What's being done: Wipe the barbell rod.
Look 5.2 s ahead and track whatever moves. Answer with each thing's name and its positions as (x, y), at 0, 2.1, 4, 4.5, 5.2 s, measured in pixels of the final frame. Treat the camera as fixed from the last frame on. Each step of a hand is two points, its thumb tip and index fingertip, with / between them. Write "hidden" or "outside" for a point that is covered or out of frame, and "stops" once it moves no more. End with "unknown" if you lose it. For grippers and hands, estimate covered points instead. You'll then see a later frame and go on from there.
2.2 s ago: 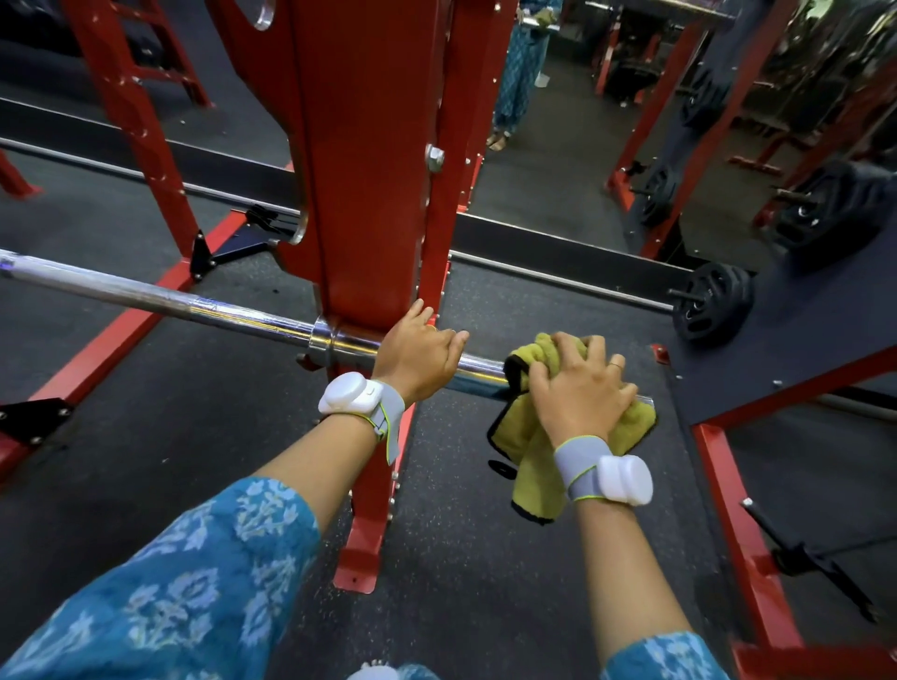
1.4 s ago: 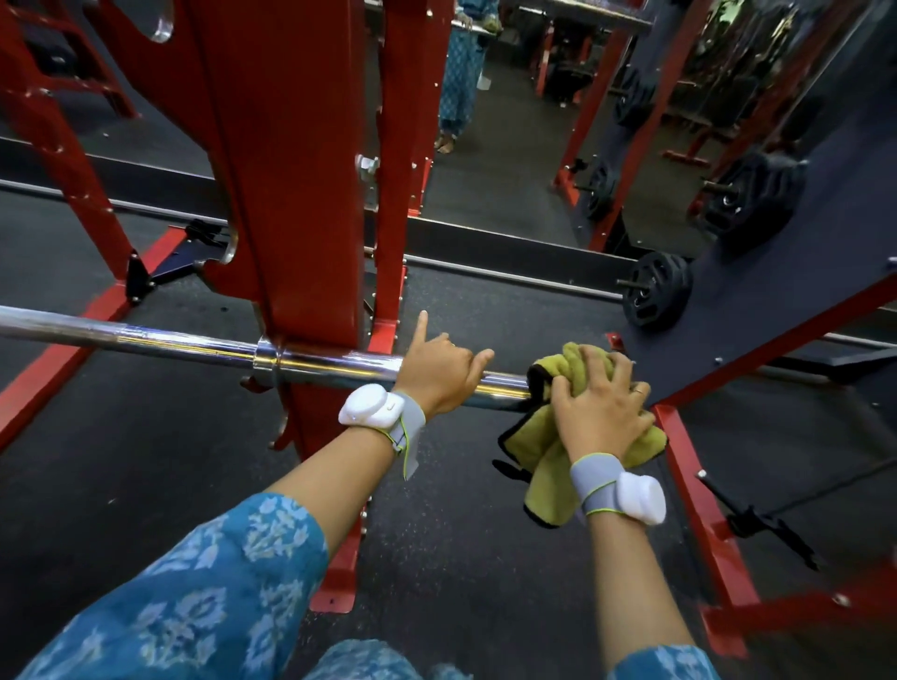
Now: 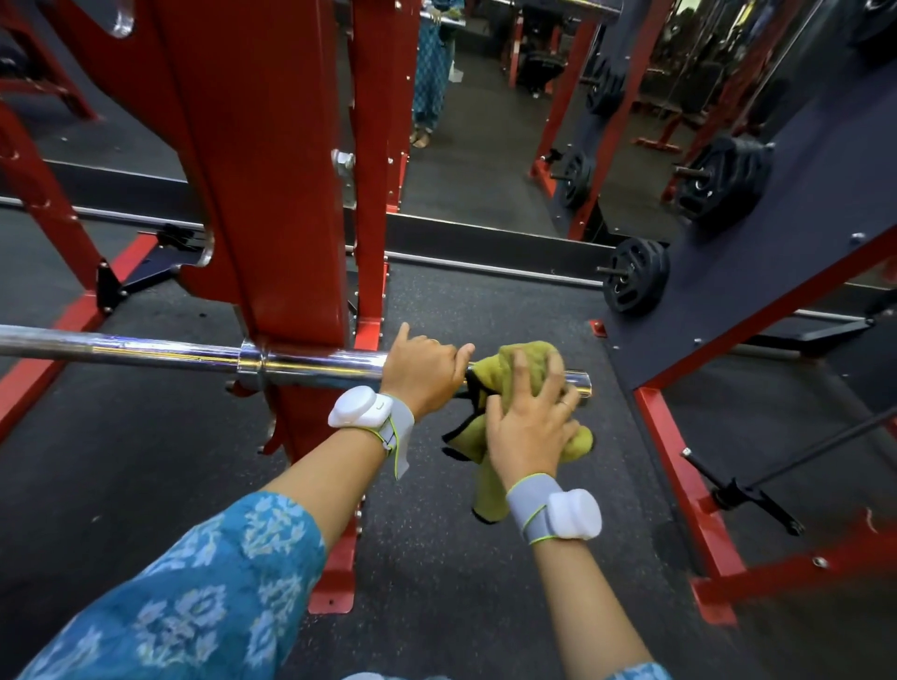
yellow cleaning cloth with black trim: (512, 418) hidden hidden (322, 414) (441, 386)
left hand: (466, 345)/(440, 367) (465, 343)/(441, 367) (272, 362)/(271, 348) (266, 353)/(259, 337) (271, 355)/(267, 331)

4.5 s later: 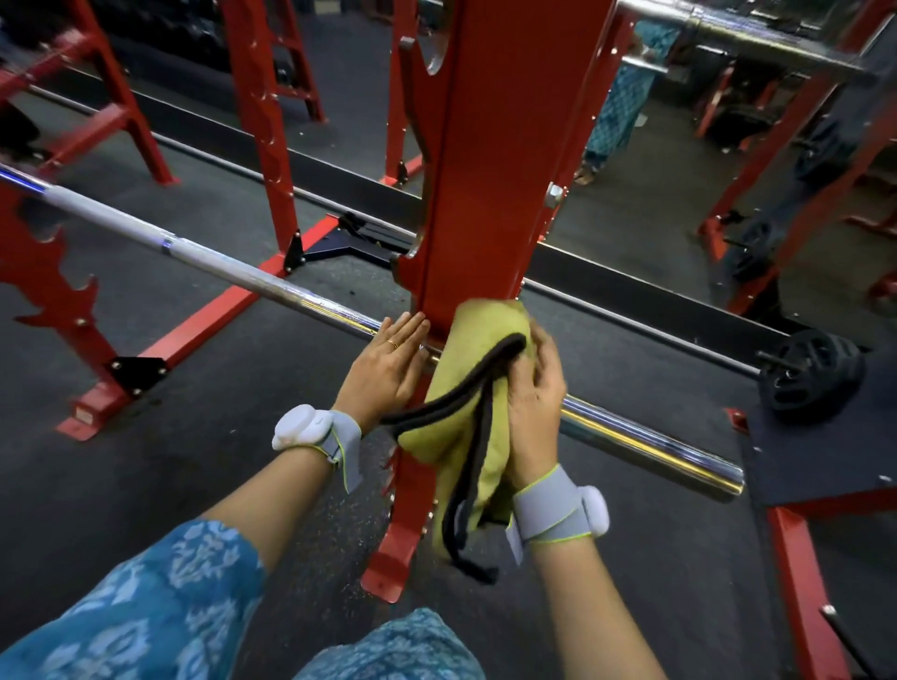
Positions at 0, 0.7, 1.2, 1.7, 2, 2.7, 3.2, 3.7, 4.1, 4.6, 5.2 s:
yellow cleaning cloth with black trim: (467, 414) (572, 425) (548, 427) (498, 405) (490, 417) (431, 405) (379, 391) (387, 383) (386, 384) (385, 382) (367, 371)
left hand: (427, 344)/(421, 327) (428, 346)/(429, 324) (426, 346)/(429, 324) (426, 350)/(427, 326) (427, 352)/(427, 329) (287, 264)/(289, 272) (301, 275)/(290, 301) stops
right hand: (510, 345)/(517, 317) (540, 377)/(537, 360) (507, 401)/(514, 373) (451, 418)/(482, 353) (456, 435)/(457, 375) (426, 369)/(443, 319) (365, 361)/(385, 310) (366, 369)/(381, 328) (360, 387)/(375, 340) (367, 362)/(382, 327) (358, 335)/(370, 301)

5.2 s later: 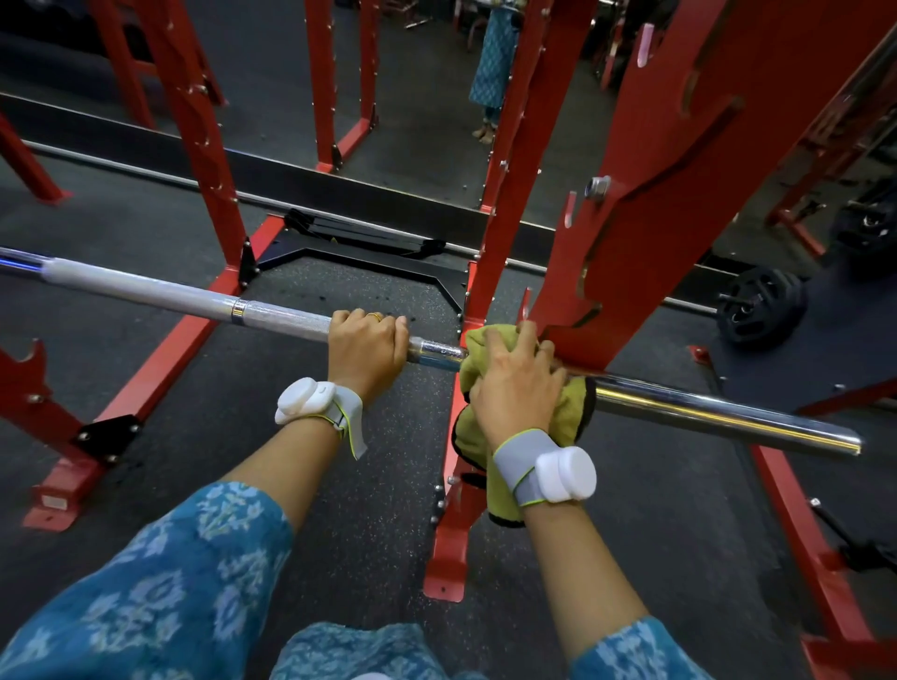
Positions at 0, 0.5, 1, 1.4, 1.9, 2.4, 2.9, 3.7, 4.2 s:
yellow cleaning cloth with black trim: (513, 414) (508, 409) (493, 410) (488, 406) (482, 399) (484, 394) (453, 351) (461, 379) (466, 382)
right hand: (492, 377)/(492, 338) (482, 368)/(479, 328) (463, 376)/(461, 336) (468, 361)/(466, 324) (459, 357)/(454, 321) (461, 350)/(455, 318) (453, 308)/(465, 262) (449, 318)/(449, 312) (442, 383)/(448, 331)

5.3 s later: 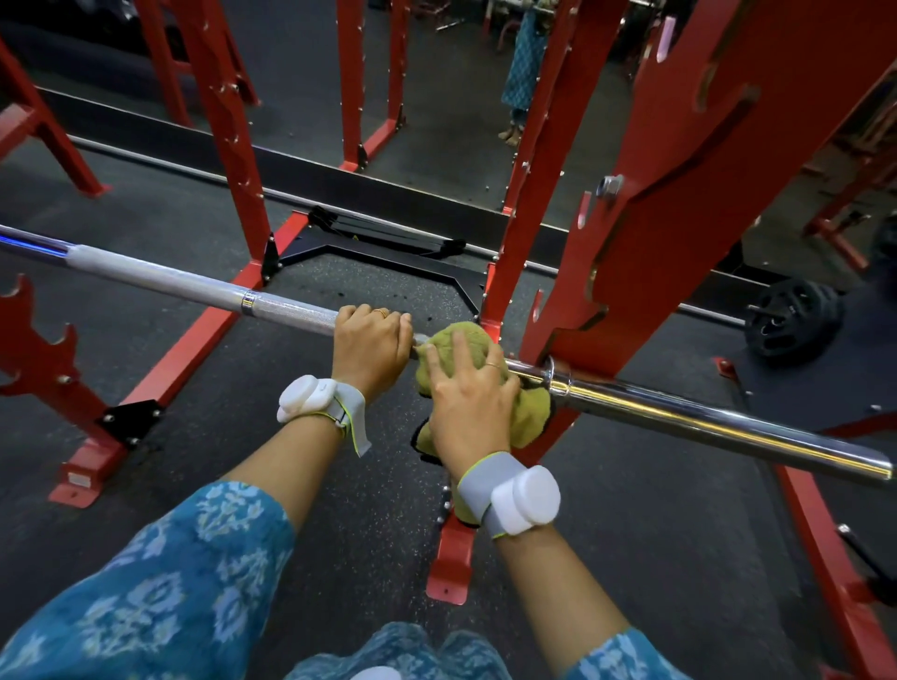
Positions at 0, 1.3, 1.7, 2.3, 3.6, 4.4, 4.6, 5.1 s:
yellow cleaning cloth with black trim: (474, 400) (423, 431) (404, 419) (416, 422) (469, 406) (474, 397) (516, 418) (480, 439)
right hand: (454, 389)/(442, 370) (473, 407)/(470, 393) (444, 380)/(427, 367) (446, 382)/(458, 368) (448, 358)/(454, 321) (446, 365)/(430, 335) (504, 378)/(490, 343) (472, 390)/(454, 347)

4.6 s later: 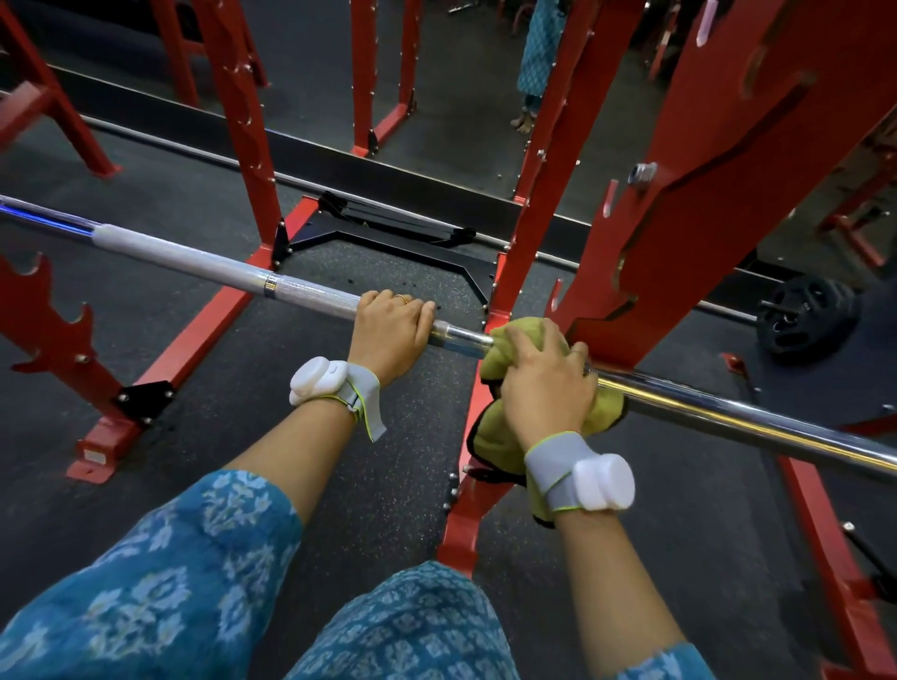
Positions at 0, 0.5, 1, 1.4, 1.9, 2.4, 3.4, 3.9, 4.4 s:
yellow cleaning cloth with black trim: (535, 407) (500, 426) (494, 378) (460, 363) (396, 341) (395, 348) stops
left hand: (426, 300)/(410, 324) (422, 301)/(408, 324) (423, 300)/(409, 324) (372, 285)/(361, 305) (298, 248)/(286, 283) (295, 260)/(287, 295) stops
right hand: (525, 366)/(511, 332) (493, 378)/(476, 334) (463, 346)/(485, 317) (422, 329)/(441, 302) (355, 295)/(375, 278) (366, 307)/(374, 279) (367, 333)/(354, 302) (357, 337)/(343, 296) (359, 327)/(351, 291)

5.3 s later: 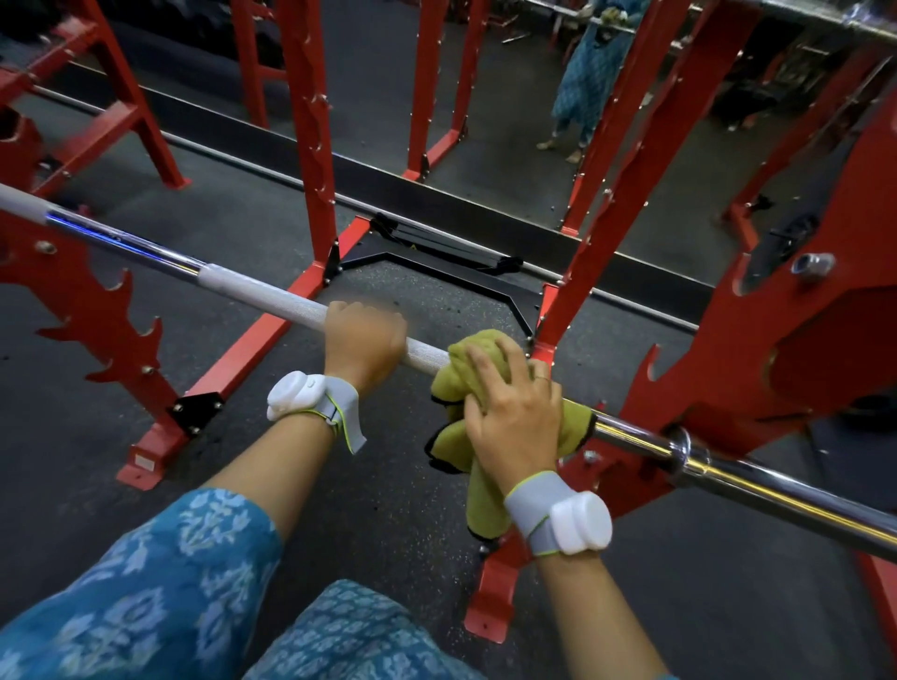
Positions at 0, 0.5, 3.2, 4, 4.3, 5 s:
yellow cleaning cloth with black trim: (498, 423) (478, 408) (466, 430) (480, 376) (408, 357) (432, 370)
left hand: (389, 312)/(376, 345) (388, 313)/(377, 344) (392, 313)/(376, 345) (320, 286)/(310, 316) stops
right hand: (473, 397)/(470, 351) (443, 381)/(439, 343) (487, 350)/(484, 312) (418, 348)/(448, 332) (359, 383)/(360, 324) (385, 375)/(390, 332)

